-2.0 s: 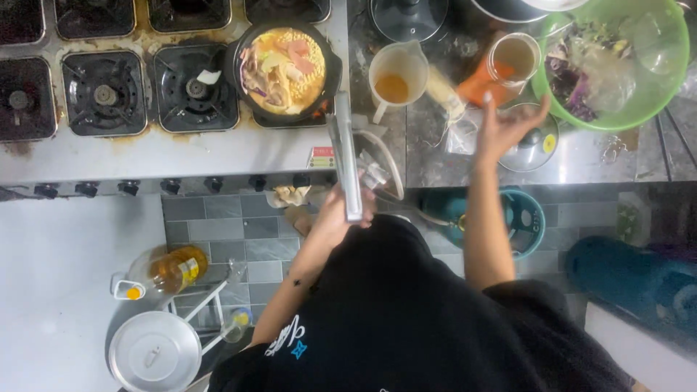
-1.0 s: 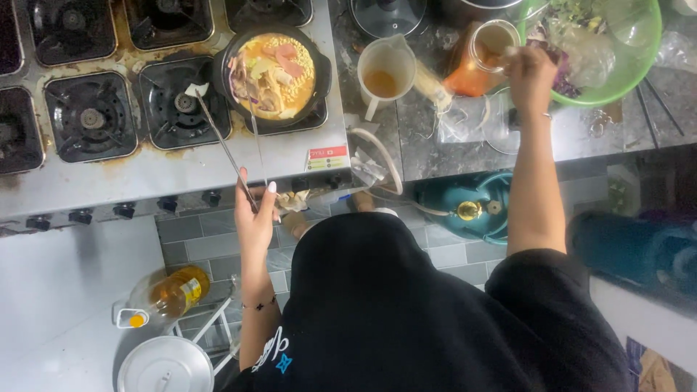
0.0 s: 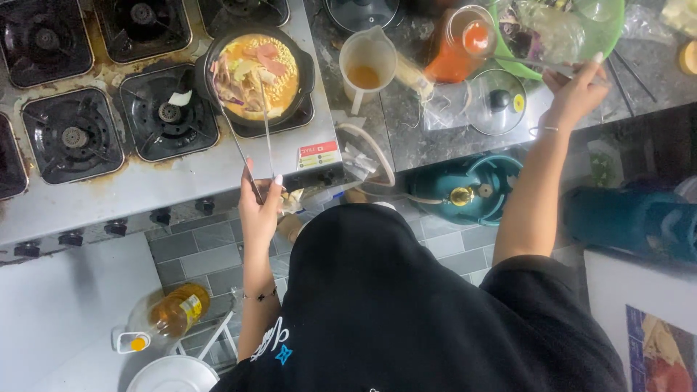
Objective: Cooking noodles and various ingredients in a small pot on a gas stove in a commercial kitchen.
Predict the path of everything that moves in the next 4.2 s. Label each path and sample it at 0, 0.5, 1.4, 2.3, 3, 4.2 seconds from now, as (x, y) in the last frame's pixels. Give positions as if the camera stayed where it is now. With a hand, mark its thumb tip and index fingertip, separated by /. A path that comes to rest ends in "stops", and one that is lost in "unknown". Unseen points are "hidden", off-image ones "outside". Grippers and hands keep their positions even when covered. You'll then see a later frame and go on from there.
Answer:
metal tongs: (252, 139) (256, 146) (261, 165) (286, 151) (306, 141) (309, 102)
metal ladle: (528, 62) (497, 66) (335, 43) (508, 31) (511, 36) (498, 26)
left hand: (279, 181)/(251, 158) (282, 188)/(253, 163) (291, 205)/(258, 189) (307, 196)/(277, 176) (330, 184)/(302, 162) (320, 190)/(276, 163)
right hand: (601, 57)/(584, 62) (577, 56)/(563, 64) (367, 46)/(363, 45) (561, 48)/(552, 35) (510, 44)/(517, 29) (327, 115)/(328, 96)

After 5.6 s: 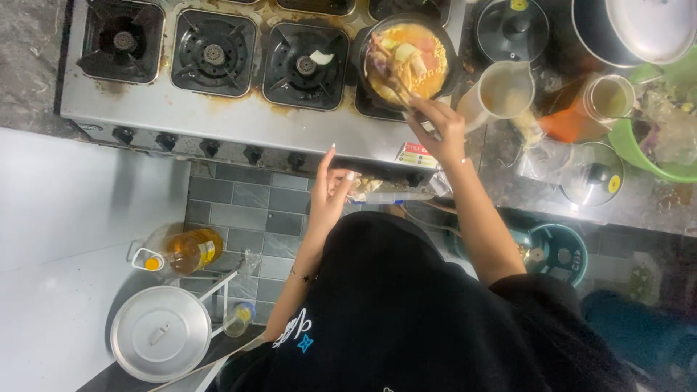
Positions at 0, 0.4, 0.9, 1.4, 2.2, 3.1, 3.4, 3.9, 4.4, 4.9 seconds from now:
metal tongs: (405, 96) (456, 79) (418, 101) (461, 78) (455, 79) (469, 83) (464, 83) (476, 108) (467, 110) (471, 63)
left hand: (350, 176)/(332, 147) (349, 176)/(332, 147) (346, 176)/(330, 149) (345, 177)/(331, 151) (343, 175)/(331, 150) (387, 176)/(370, 171) (388, 169)/(373, 179) (357, 177)/(353, 177) (330, 178)/(333, 169) (323, 184)/(326, 174)
right hand: (406, 116)/(410, 101) (459, 97)/(472, 70) (423, 117)/(422, 101) (471, 98)/(481, 75) (461, 98)/(467, 76) (479, 98)/(490, 74) (469, 100)/(485, 81) (471, 110)/(484, 92) (461, 116)/(466, 95) (479, 71)/(489, 55)

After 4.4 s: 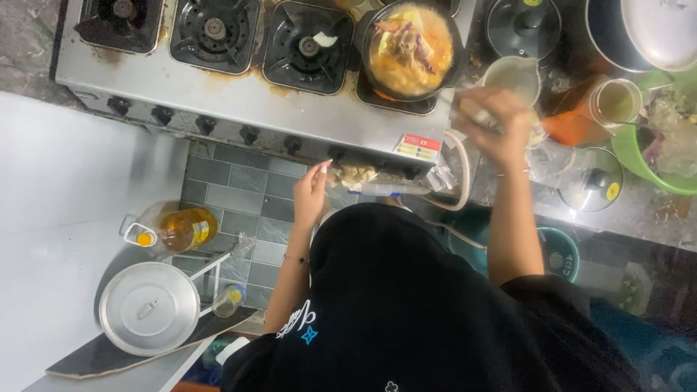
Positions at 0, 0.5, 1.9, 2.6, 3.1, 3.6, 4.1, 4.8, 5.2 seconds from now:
metal tongs: (466, 109) (474, 62) (488, 69) (484, 71) (486, 54) (505, 65) (486, 105) (384, 87) (355, 97)
left hand: (325, 170)/(329, 161) (318, 175)/(321, 166) (317, 182)/(320, 172) (316, 181)/(318, 169) (319, 179)/(322, 168) (343, 165)/(346, 154) (355, 164)/(363, 155) (384, 133)/(369, 121) (347, 132)/(330, 110)
right hand: (460, 115)/(466, 94) (481, 70)/(492, 54) (500, 82)/(512, 69) (490, 80)/(504, 69) (500, 54)/(509, 47) (527, 68)/(527, 61) (471, 107)/(488, 76) (615, 135)/(656, 143) (623, 121)/(622, 121)

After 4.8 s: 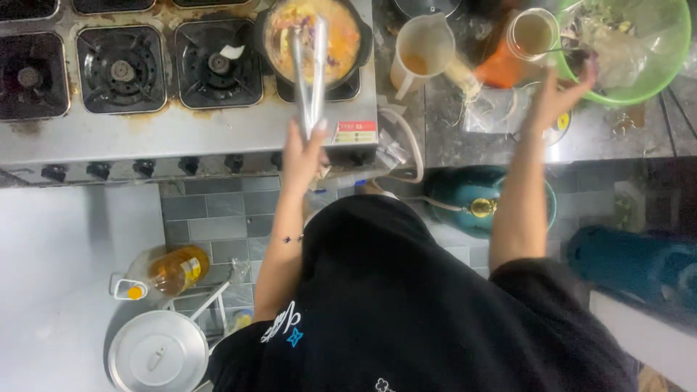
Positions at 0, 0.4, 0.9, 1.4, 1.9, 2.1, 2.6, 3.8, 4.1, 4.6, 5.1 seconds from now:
metal tongs: (309, 82) (284, 99) (290, 98) (287, 94) (285, 99) (283, 93) (273, 70) (270, 78) (270, 83) (271, 90) (270, 95)
metal ladle: (564, 49) (555, 45) (580, 48) (595, 51) (419, 14) (403, 9) (475, 12) (557, 54) (449, 64) (455, 68) (453, 11)
left hand: (323, 127)/(307, 119) (287, 136)/(264, 120) (294, 134)/(260, 103) (291, 129)/(260, 98) (287, 132)/(266, 102) (285, 127)/(269, 101) (265, 105)/(254, 78) (269, 111)/(243, 80) (268, 116)/(243, 86) (268, 126)/(242, 96) (271, 127)/(244, 92)
right hand: (552, 62)/(593, 58) (561, 44)/(560, 45) (614, 44)/(608, 40) (641, 47)/(629, 39) (451, 10)/(443, 6) (437, 0)/(430, 5) (524, 1)/(515, 2) (563, 78)/(560, 67) (451, 74)/(443, 64) (487, 53)/(478, 55) (507, 3)/(500, 11)

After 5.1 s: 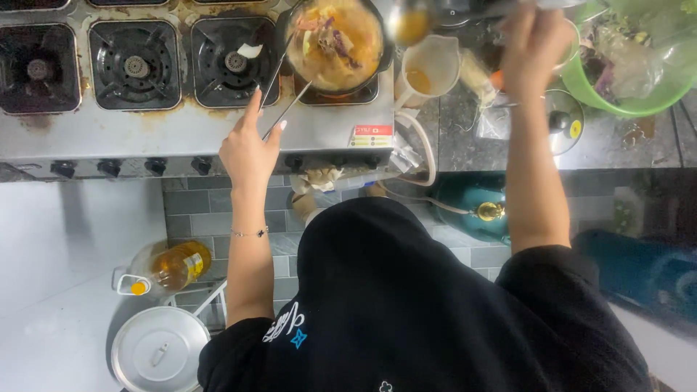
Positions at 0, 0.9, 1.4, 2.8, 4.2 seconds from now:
metal tongs: (281, 93) (286, 69) (296, 68) (278, 93) (319, 94)
metal ladle: (474, 13) (605, 49) (568, 52) (577, 15) (577, 15)
clear plastic measuring jug: (429, 68) (429, 68) (429, 68) outside (455, 69)
left hand: (281, 125)/(256, 89) (284, 102)/(263, 70) (289, 107)/(275, 103) (283, 134)/(270, 129) (312, 127)/(334, 127)
right hand: (528, 7)/(520, 15) (621, 56)/(626, 46) (552, 68)/(581, 60) (422, 34)/(429, 27) (394, 149)/(416, 133)

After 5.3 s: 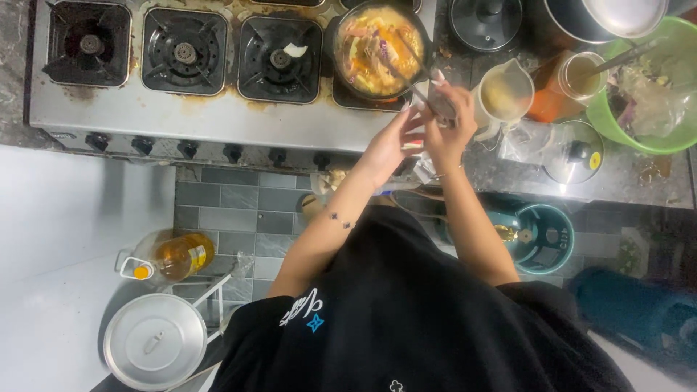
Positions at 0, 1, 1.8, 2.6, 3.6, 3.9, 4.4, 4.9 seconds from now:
metal tongs: (412, 83) (414, 105) (403, 105) (360, 114) (342, 91) (327, 92) (307, 106) (312, 107)
metal ladle: (621, 59) (621, 59) (621, 59) (621, 59) (585, 136) (588, 117) (396, 86) (399, 88)
left hand: (403, 109)/(425, 107) (296, 140)/(303, 134) (287, 155)/(293, 147) (363, 140)/(372, 154) (353, 137)/(337, 117) (342, 133)/(319, 111) (325, 143)/(299, 125) (330, 142)/(303, 122)
right hand: (420, 104)/(440, 86) (415, 113)/(425, 98) (407, 124)/(414, 109) (491, 144)/(519, 128) (585, 172)/(588, 169) (620, 149)/(600, 143) (426, 79)/(422, 94) (428, 82)/(418, 95)

